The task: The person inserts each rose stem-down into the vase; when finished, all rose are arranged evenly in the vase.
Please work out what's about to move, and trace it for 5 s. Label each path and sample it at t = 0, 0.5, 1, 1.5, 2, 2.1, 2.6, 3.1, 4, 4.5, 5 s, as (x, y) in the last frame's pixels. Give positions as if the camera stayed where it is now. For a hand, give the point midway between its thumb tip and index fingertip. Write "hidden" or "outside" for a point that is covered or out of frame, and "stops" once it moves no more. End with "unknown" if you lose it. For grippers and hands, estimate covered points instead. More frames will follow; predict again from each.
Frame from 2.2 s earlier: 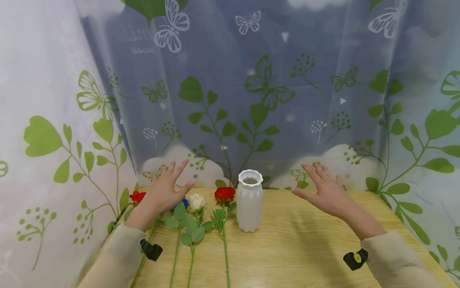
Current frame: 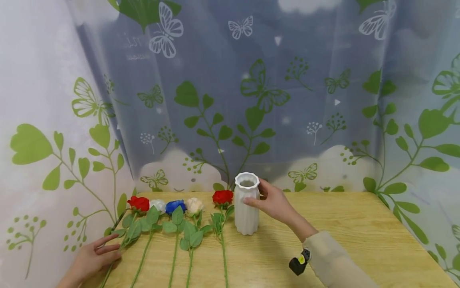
red rose: (139, 204) (139, 204) (128, 188) (140, 166) (151, 136) (151, 125) (131, 142) (133, 138) (145, 125) (155, 123) (173, 115)
left hand: (126, 237) (127, 239) (130, 223) (149, 202) (166, 175) (169, 173) (174, 164) (185, 155) (204, 154) (212, 155) (221, 157)

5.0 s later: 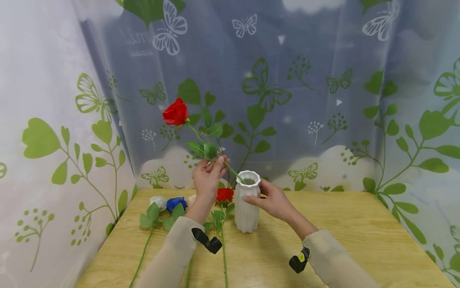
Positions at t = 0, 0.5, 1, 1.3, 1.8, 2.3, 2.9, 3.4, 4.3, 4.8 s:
red rose: (176, 113) (216, 121) (231, 126) (243, 127) stops
white rose: (158, 202) (158, 202) (158, 202) (158, 202) (158, 202) (158, 202) (158, 202) (158, 202) (154, 203) (155, 192)
left hand: (223, 155) (240, 168) (243, 175) (244, 173) (242, 170) (202, 178) (157, 198) (148, 224) (156, 237) (156, 225)

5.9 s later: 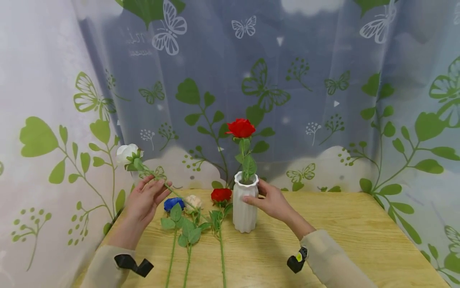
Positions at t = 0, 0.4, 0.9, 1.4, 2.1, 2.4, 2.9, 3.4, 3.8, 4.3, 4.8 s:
white rose: (128, 154) (126, 149) (140, 137) (164, 127) (186, 132) (197, 132) (217, 144) stops
left hand: (163, 175) (173, 162) (191, 152) (210, 154) (227, 162) (233, 166) (238, 172) (233, 181) (210, 190) (182, 208) (177, 225)

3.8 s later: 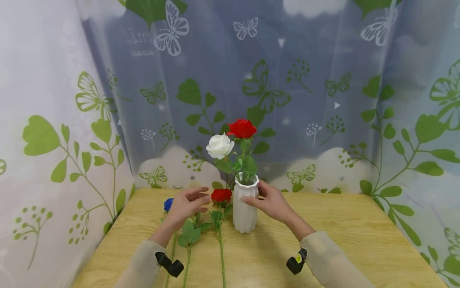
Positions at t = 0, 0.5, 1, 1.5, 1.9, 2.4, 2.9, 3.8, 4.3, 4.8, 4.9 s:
blue rose: (168, 205) (168, 205) (168, 205) (174, 203) (166, 205) (157, 191) (145, 171) (134, 153) (139, 147) (151, 136) (155, 135)
left hand: (210, 191) (183, 208) (177, 225) (179, 231) (177, 231) (168, 214) (165, 193) (178, 166) (187, 158) (200, 155) (204, 155)

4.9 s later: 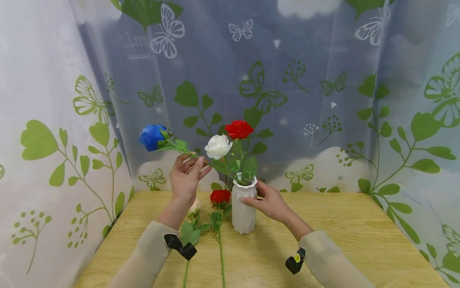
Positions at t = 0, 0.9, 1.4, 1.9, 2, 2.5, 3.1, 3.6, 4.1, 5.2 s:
blue rose: (152, 137) (194, 133) (200, 135) (205, 138) (207, 140) (219, 151) (224, 158) stops
left hand: (201, 156) (227, 165) (229, 165) (228, 164) (230, 166) (238, 176) (228, 180) (202, 194) (193, 214) (195, 223)

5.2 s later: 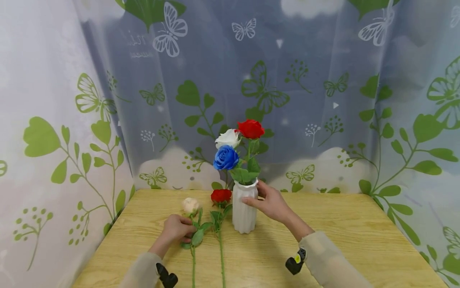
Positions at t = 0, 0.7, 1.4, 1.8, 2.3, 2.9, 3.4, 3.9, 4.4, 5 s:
cream rose: (190, 206) (180, 193) (151, 168) (140, 159) (136, 156) (155, 146) (157, 143) (145, 140) (141, 137) (154, 132)
left hand: (196, 222) (191, 208) (181, 181) (175, 168) (176, 158) (191, 154) (191, 150) (181, 147) (179, 143) (189, 143)

